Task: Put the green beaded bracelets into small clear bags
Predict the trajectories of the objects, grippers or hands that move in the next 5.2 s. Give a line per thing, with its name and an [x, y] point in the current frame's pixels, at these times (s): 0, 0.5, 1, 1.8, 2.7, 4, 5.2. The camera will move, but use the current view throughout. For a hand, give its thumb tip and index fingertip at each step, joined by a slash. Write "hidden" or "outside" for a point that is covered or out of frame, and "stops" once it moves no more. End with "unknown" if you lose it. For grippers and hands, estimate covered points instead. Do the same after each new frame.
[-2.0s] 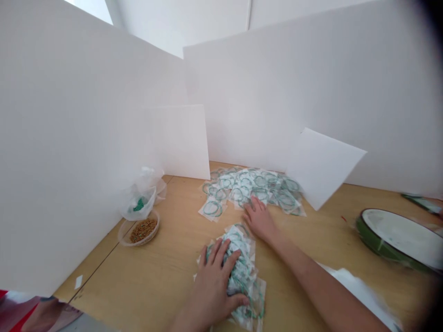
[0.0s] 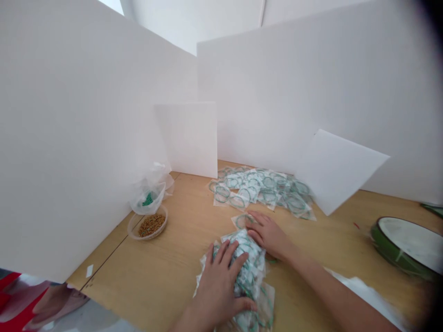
heap of bagged green bracelets: [241, 275] [239, 271] [239, 269] [241, 277] [241, 271] [234, 266] [228, 269]
green bracelet in clear bag: [237, 202] [232, 209] [231, 227] [231, 227] [231, 227] hidden hidden
green bracelet in clear bag: hidden [220, 198] [221, 197] [227, 211] [227, 211] [227, 211] hidden
green bracelet in clear bag: hidden hidden hidden [269, 219] [260, 231] hidden hidden
left hand: [255, 309]/[248, 255] [252, 307]/[247, 255] [251, 309]/[246, 255] [256, 311]/[247, 255] [255, 311]/[248, 255] [238, 295]/[235, 244] [208, 219]/[209, 214]
right hand: [250, 232]/[247, 228] [237, 219]/[232, 215] [226, 205]/[223, 196] [267, 233]/[260, 236] [261, 221]/[254, 218] [236, 195]/[227, 192] [234, 206]/[226, 207]

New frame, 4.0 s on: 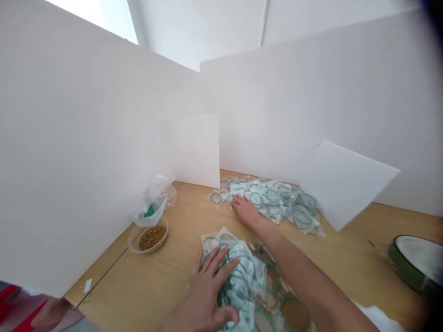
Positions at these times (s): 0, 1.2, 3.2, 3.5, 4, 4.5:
heap of bagged green bracelets: [237, 286] [230, 290] [230, 290] [230, 290] [230, 290] [229, 296]
green bracelet in clear bag: hidden [208, 221] [207, 244] stops
left hand: [240, 323]/[237, 262] [209, 233]/[211, 228] [171, 307]/[173, 293] [172, 308]/[174, 295] [173, 311]/[177, 298] [193, 282]/[199, 275]
right hand: [238, 208]/[229, 204] [236, 219]/[228, 220] [239, 213]/[240, 204] [229, 230]/[225, 222] [247, 229]/[245, 218] [272, 239]/[268, 224]

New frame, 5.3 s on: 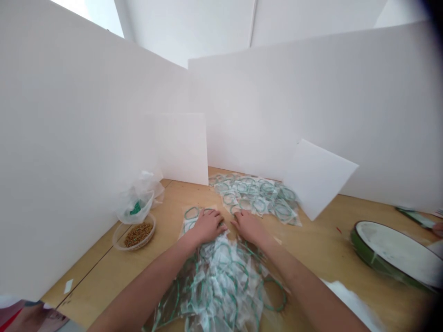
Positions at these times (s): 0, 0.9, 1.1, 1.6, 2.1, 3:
green bracelet in clear bag: [192, 213] [181, 214] stops
green bracelet in clear bag: [208, 213] [200, 213] [197, 213] stops
green bracelet in clear bag: [235, 211] [212, 214] stops
green bracelet in clear bag: hidden [242, 210] [236, 216] [232, 224] hidden hidden
green bracelet in clear bag: hidden hidden hidden [230, 202] [226, 208] [224, 217]
left hand: [227, 227]/[224, 222] [214, 222]/[215, 219] [207, 224]/[211, 215] [154, 269]/[158, 250] [132, 292]/[134, 274] unknown
right hand: [233, 221]/[234, 218] [243, 218]/[244, 217] [236, 224]/[237, 224] [244, 223]/[243, 221] [226, 215]/[226, 212] [226, 215]/[224, 215]

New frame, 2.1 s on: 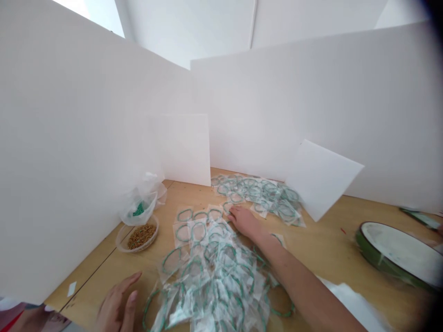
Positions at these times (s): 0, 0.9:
green bracelet in clear bag: [229, 208] [227, 218]

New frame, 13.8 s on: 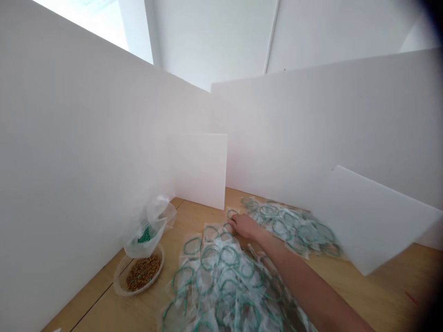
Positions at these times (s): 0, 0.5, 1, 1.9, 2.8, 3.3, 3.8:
green bracelet in clear bag: [233, 215] [229, 234] [229, 234] [227, 231] hidden hidden hidden
green bracelet in clear bag: hidden hidden hidden hidden [278, 231] [302, 277] [306, 298]
right hand: [229, 222]/[232, 223] [255, 219]/[257, 212] [273, 241]/[274, 238] [267, 239]/[267, 232] [269, 230]/[271, 227] [305, 280]/[301, 277] [335, 263]/[342, 251]

